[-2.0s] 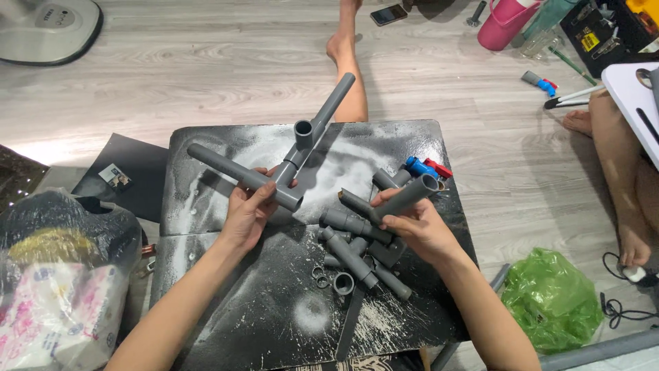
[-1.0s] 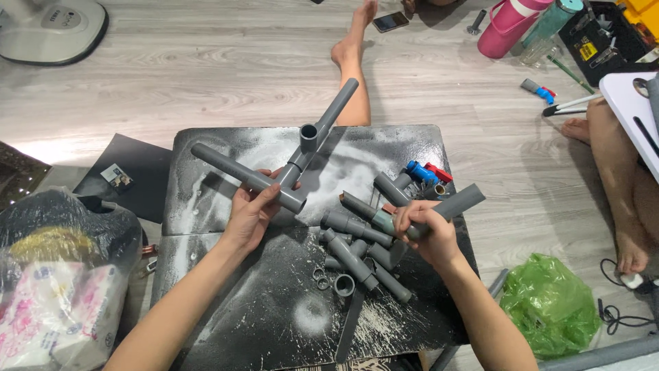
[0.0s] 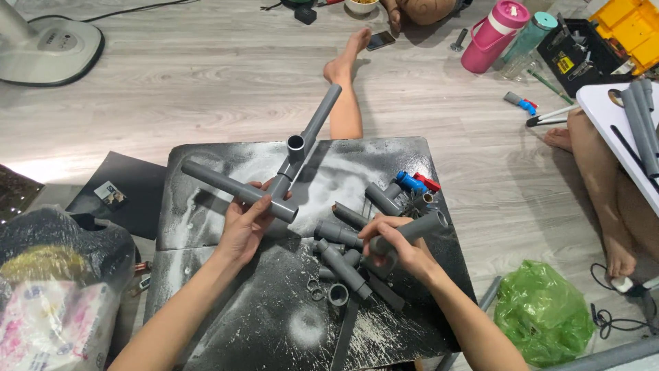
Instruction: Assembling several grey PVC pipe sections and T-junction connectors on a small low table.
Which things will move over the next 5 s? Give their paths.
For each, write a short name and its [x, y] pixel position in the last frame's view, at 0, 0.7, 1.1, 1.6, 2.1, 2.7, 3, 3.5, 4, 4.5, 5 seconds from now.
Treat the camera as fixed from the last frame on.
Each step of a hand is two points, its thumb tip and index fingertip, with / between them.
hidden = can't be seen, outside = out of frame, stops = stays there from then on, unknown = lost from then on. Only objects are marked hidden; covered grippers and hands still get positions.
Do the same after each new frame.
branched grey PVC pipe assembly: [279, 188] [278, 192] [288, 199] [296, 210] [300, 234] [301, 235] [299, 230] [244, 182] [244, 179] [247, 177] [251, 178]
short straight grey PVC pipe: [412, 231] [414, 230] [360, 236] [358, 242] [355, 258] [356, 256] [352, 258] [297, 214] [289, 210] [290, 211] [291, 219]
left hand: [266, 198]/[261, 184] [267, 203]/[262, 190] [280, 214]/[269, 194] [297, 237]/[286, 186] [309, 259]/[316, 210] [315, 260]/[318, 217] [312, 255]/[315, 217] [249, 195]/[246, 182] [240, 186]/[254, 177] [233, 181]/[253, 174] [236, 182]/[258, 175]
right hand: [380, 225]/[366, 240] [381, 234]/[379, 239] [357, 252]/[362, 234] [356, 255]/[350, 229] [360, 267]/[350, 242] [360, 269]/[354, 242] [351, 273]/[348, 247] [397, 364]/[404, 363] [387, 282]/[378, 277] [374, 219]/[373, 209] [366, 233]/[365, 224]

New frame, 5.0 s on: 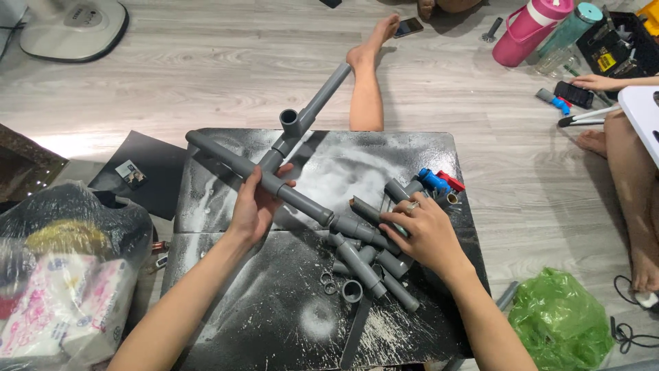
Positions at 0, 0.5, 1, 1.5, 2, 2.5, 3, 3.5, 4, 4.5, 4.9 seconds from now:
grey PVC T-connector with pipe stubs: [357, 265] [357, 265] [357, 265] [357, 265] [352, 256] [380, 228] [411, 202] [409, 194] [404, 201] [403, 203] [398, 201]
right hand: [384, 227]/[383, 217] [380, 230]/[382, 223] [365, 277]/[350, 252] [358, 310]/[345, 262] [368, 286]/[347, 266] [385, 252]/[378, 216] [425, 206]/[416, 185] [417, 212]/[416, 183] [408, 219]/[411, 186] [401, 222]/[408, 189] [402, 221]/[405, 185]

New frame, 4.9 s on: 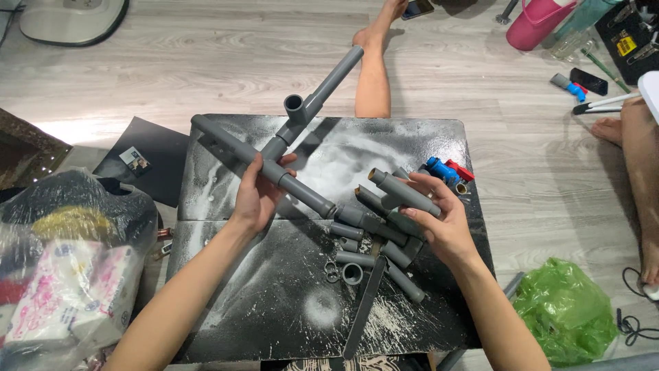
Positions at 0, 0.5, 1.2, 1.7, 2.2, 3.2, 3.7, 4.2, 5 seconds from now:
branched grey PVC pipe assembly: [273, 150] [270, 150] [278, 153] [279, 154] [281, 156] [284, 158] [287, 157] [283, 159] [282, 161]
short straight grey PVC pipe: [309, 198] [320, 184] [330, 185] [330, 186] [332, 189] [333, 191] [339, 192] stops
grey PVC T-connector with pipe stubs: [405, 194] [405, 200] [391, 202] [391, 206] stops
left hand: [255, 153]/[283, 152] [266, 160]/[281, 150] [275, 164]/[296, 165] [278, 167]/[296, 165] [282, 172]/[298, 167] [284, 172]/[303, 170] [288, 174]/[304, 174] [287, 178]/[301, 171] [287, 184]/[307, 172]
right hand: [408, 214]/[411, 177] [402, 214]/[408, 188] [397, 215]/[400, 203] [398, 216]/[399, 210] [398, 219]/[398, 213] [397, 221]/[393, 215] stops

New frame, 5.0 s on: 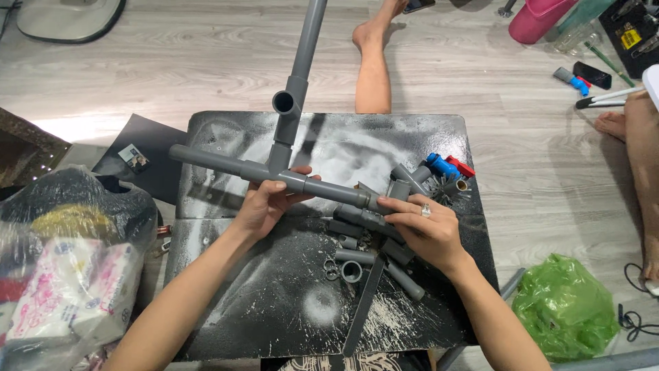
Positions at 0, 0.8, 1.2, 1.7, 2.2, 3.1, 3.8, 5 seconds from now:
right hand: [392, 220]/[391, 216] [394, 223]/[390, 219] [389, 225]/[389, 224] [389, 227]/[390, 226] [390, 227]/[392, 227] [391, 225]/[389, 224] [385, 230]/[384, 226] [384, 231]/[383, 227]

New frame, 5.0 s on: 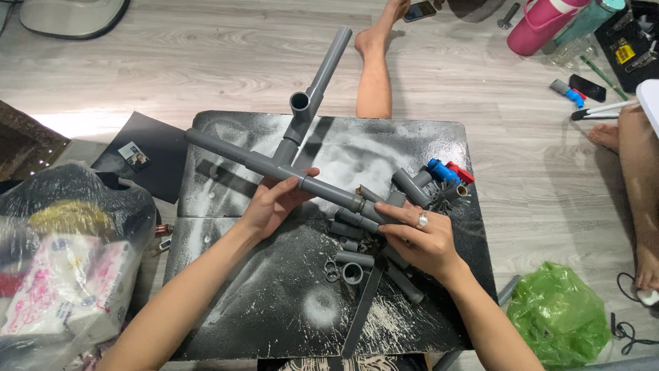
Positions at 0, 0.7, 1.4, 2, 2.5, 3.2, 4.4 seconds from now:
branched grey PVC pipe assembly: [285, 154] [285, 154] [285, 155] [277, 150] [254, 135] [255, 137] [235, 149]
short straight grey PVC pipe: [332, 194] [331, 194] [331, 194] [310, 199] [279, 189] [240, 201] [190, 195]
grey PVC T-connector with pipe stubs: [387, 212] [387, 213] [387, 213] [357, 234] [325, 239] [240, 270] [162, 246]
small grey PVC connector: [352, 274] [352, 274] [352, 274] [352, 274] [351, 272] [348, 268] [370, 249]
left hand: [293, 178]/[305, 171] [294, 178]/[303, 170] [294, 180]/[306, 171] [280, 171]/[298, 167] [240, 149]/[270, 135] [226, 140]/[257, 157] [212, 132]/[227, 164]
right hand: [386, 232]/[385, 228] [386, 231]/[385, 228] [386, 231]/[385, 228] [366, 265]/[363, 252] [353, 282]/[351, 259] [351, 287]/[343, 262] [356, 262]/[351, 216]

